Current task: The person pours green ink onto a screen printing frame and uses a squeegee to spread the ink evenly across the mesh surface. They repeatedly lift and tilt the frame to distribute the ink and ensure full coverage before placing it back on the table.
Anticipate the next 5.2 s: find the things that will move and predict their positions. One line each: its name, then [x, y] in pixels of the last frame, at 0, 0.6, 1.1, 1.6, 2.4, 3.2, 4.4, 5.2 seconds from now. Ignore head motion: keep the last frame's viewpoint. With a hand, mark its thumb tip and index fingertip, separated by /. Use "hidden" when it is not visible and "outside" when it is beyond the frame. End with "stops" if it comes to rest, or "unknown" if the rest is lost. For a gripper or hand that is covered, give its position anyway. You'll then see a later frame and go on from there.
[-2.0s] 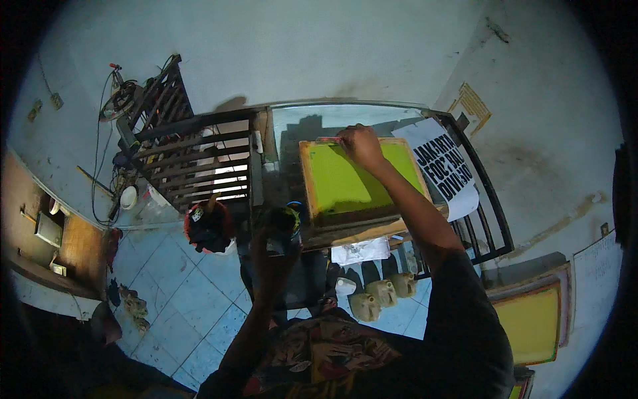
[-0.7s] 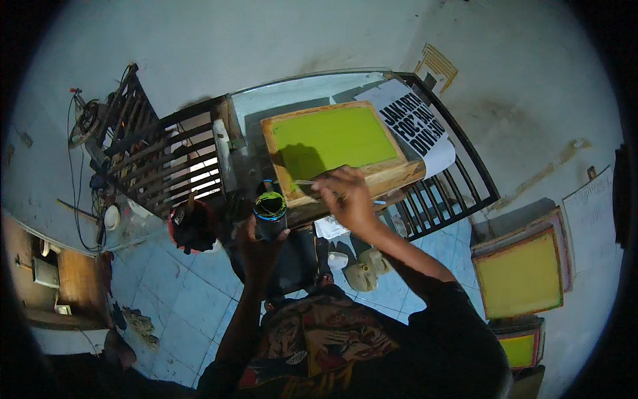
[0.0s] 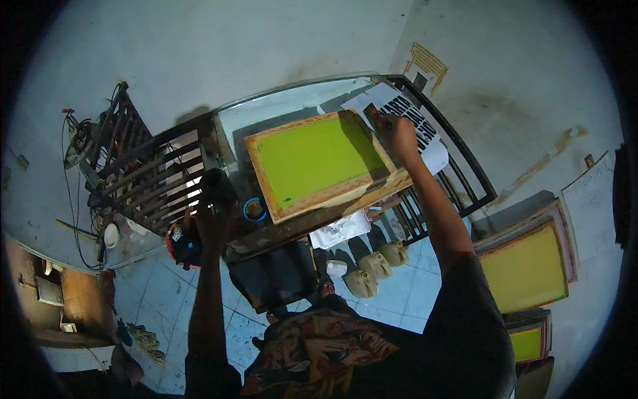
black ink jar with blue ring: [215, 190] [216, 169] [191, 189] [215, 187] [203, 185] [176, 219] [195, 208] [194, 223]
pink plastic card squeegee: [374, 117] [352, 119] [274, 147] [236, 139] [345, 126] [301, 150] [376, 142] [220, 187]
left hand: [234, 206]/[218, 193] [229, 181]/[214, 169] [212, 201]/[201, 188] [237, 201]/[219, 186] [228, 198]/[210, 186] [206, 228]/[193, 223] [225, 220]/[212, 209] [217, 232]/[202, 219]
right hand: [379, 123]/[380, 122] [357, 123]/[361, 125] [282, 153]/[287, 153] [244, 150]/[245, 150] [355, 132]/[355, 129] [307, 158]/[310, 160] [384, 148]/[386, 151] [233, 208]/[232, 200]

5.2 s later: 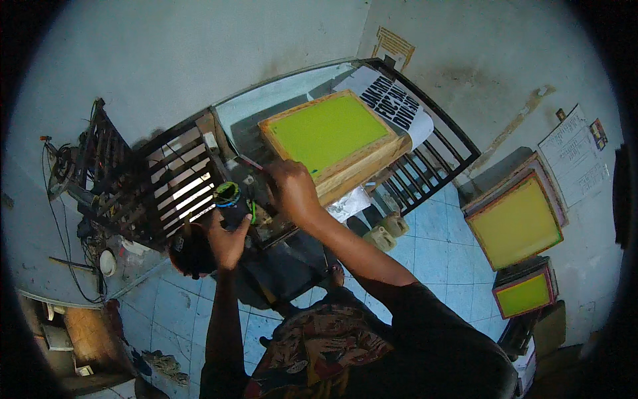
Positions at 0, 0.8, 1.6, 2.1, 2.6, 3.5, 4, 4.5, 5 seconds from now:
wooden screen printing frame with green mesh: [328, 135] [328, 135] [328, 135] [328, 136] [329, 133] [336, 141] [249, 346] outside hidden
black ink jar with blue ring: [231, 204] [232, 135] [243, 120] stops
pink plastic card squeegee: [253, 166] [393, 143] [404, 126] [384, 122] [384, 120] [419, 113] [339, 192] [303, 319] outside
left hand: [247, 217]/[227, 207] [241, 149]/[222, 145] [238, 142]/[230, 135] [269, 154]/[271, 160] [264, 157]/[269, 156] [250, 207]/[258, 190] outside/[218, 381] outside outside
right hand: [270, 184]/[268, 176] [395, 151]/[392, 150] [409, 130]/[404, 132] [389, 126]/[384, 124] [388, 124]/[386, 125] [422, 114]/[416, 111] [341, 207]/[325, 205] [246, 376]/[243, 376] outside

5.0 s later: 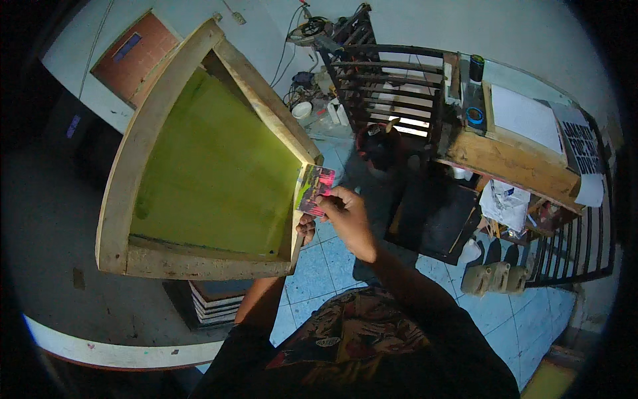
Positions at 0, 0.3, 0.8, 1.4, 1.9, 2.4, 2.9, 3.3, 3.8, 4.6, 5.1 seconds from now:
wooden screen printing frame with green mesh: [211, 168] [223, 172] [240, 194] [262, 203] [267, 207] [259, 207] [243, 190] [254, 193] [268, 190] [243, 186] [275, 188]
pink plastic card squeegee: [315, 190] [312, 190] [301, 192] [299, 189] [279, 172] [289, 186] [310, 217] [298, 215] [275, 195] [315, 222] [301, 227]
left hand: [284, 204]/[307, 211] [277, 209]/[301, 211] [271, 223]/[293, 222] [269, 224]/[291, 223] [280, 222]/[302, 222] [282, 228]/[304, 227] [274, 222]/[295, 221] [269, 221]/[290, 219] [283, 206]/[302, 206] [286, 199]/[304, 199] [284, 198]/[302, 197]
right hand: [318, 199]/[318, 200] [313, 196]/[313, 196] [306, 196]/[308, 195] [301, 192]/[296, 188] [288, 185]/[280, 175] [291, 193]/[287, 191] [311, 220]/[309, 221] [301, 215]/[300, 213] [284, 205]/[280, 200] [318, 227]/[318, 229] [305, 230]/[304, 225]

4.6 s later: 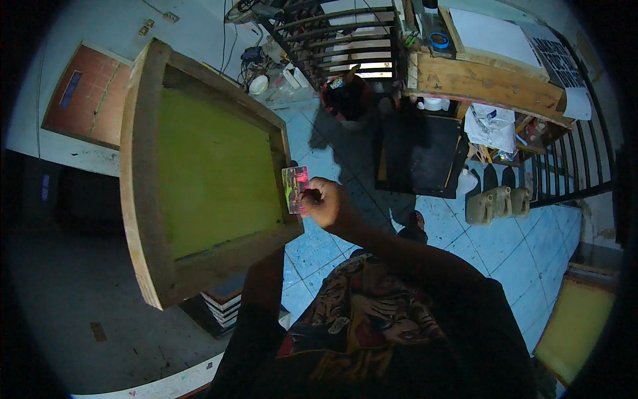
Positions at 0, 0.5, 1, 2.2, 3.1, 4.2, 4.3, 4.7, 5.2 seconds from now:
wooden screen printing frame with green mesh: [212, 175] [245, 167] [275, 143] [414, 32] [460, 1] outside outside outside outside
pink plastic card squeegee: [296, 190] [285, 199] hidden [487, 48] [501, 36] [432, 47] [421, 52] [415, 52] [444, 58]
left hand: [262, 174]/[281, 169] [260, 174]/[279, 168] [265, 169]/[282, 162] [317, 96]/[329, 94] [387, 51]/[387, 54] [394, 44]/[394, 46] [391, 42]/[393, 46] [388, 42]/[396, 40] [386, 39]/[398, 37]
right hand: [301, 193]/[302, 195] [290, 201]/[287, 196] [317, 182]/[308, 180] [499, 59]/[499, 55] [510, 47]/[510, 46] [445, 67]/[444, 60] [432, 72]/[433, 63] [428, 67]/[430, 63] [448, 64]/[446, 71]

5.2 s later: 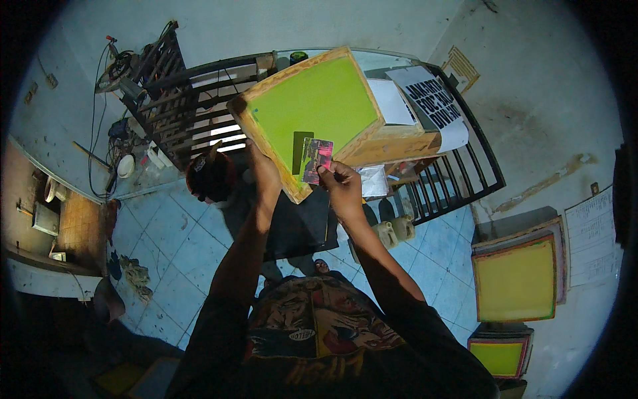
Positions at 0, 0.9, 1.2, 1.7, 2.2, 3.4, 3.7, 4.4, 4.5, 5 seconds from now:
wooden screen printing frame with green mesh: [309, 118] [371, 96] [376, 96] [373, 98] [369, 101] stops
black ink jar with blue ring: [298, 58] [298, 58] [298, 58] [298, 58] [298, 58] [300, 66] [302, 64] [287, 64] [286, 62] [284, 81]
pink plastic card squeegee: [316, 161] [440, 165] [444, 157] [435, 156] [422, 146] [377, 94] [365, 55] [317, 55] [337, 67] [414, 80]
left hand: [252, 140]/[264, 132] [295, 86]/[311, 88] [301, 80]/[309, 83] [311, 82]/[303, 80] [310, 87]/[306, 90] [301, 80]/[292, 64] [307, 80]/[289, 63] [305, 84]/[279, 65] [303, 83]/[280, 63] [294, 96]/[278, 81]
right hand: [321, 168]/[318, 174] [441, 173]/[438, 170] [445, 164]/[443, 162] [438, 162]/[435, 160] [423, 152]/[422, 152] [380, 101]/[378, 103] [365, 65]/[365, 65] [335, 64]/[327, 54] [349, 70]/[343, 61] [416, 83]/[419, 90]

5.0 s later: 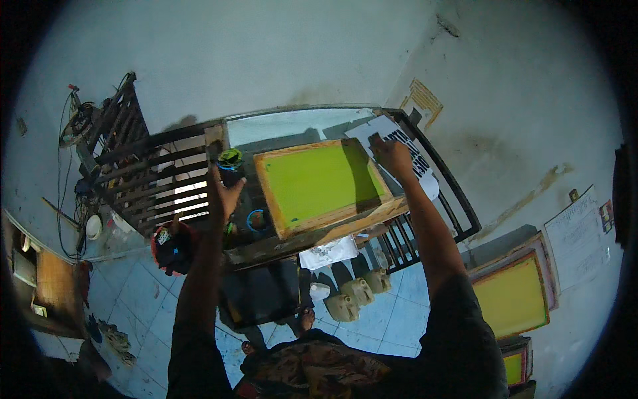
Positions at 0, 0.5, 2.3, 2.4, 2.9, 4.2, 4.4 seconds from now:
black ink jar with blue ring: [230, 168] [242, 162] [227, 171] [227, 173] [211, 186] [212, 203] [210, 206]
pink plastic card squeegee: [377, 143] [361, 147] [338, 151] [370, 155] [297, 175] [332, 187] [255, 203]
left hand: [244, 180]/[226, 164] [251, 174]/[234, 159] [246, 184]/[222, 168] [245, 188]/[224, 174] [229, 199]/[212, 187] [228, 215]/[211, 204] [226, 217]/[210, 208]
right hand: [380, 146]/[383, 153] [367, 150]/[370, 151] [340, 159]/[340, 158] [371, 158]/[375, 163] [301, 186]/[303, 183] [333, 200]/[338, 198] [270, 215]/[270, 213]

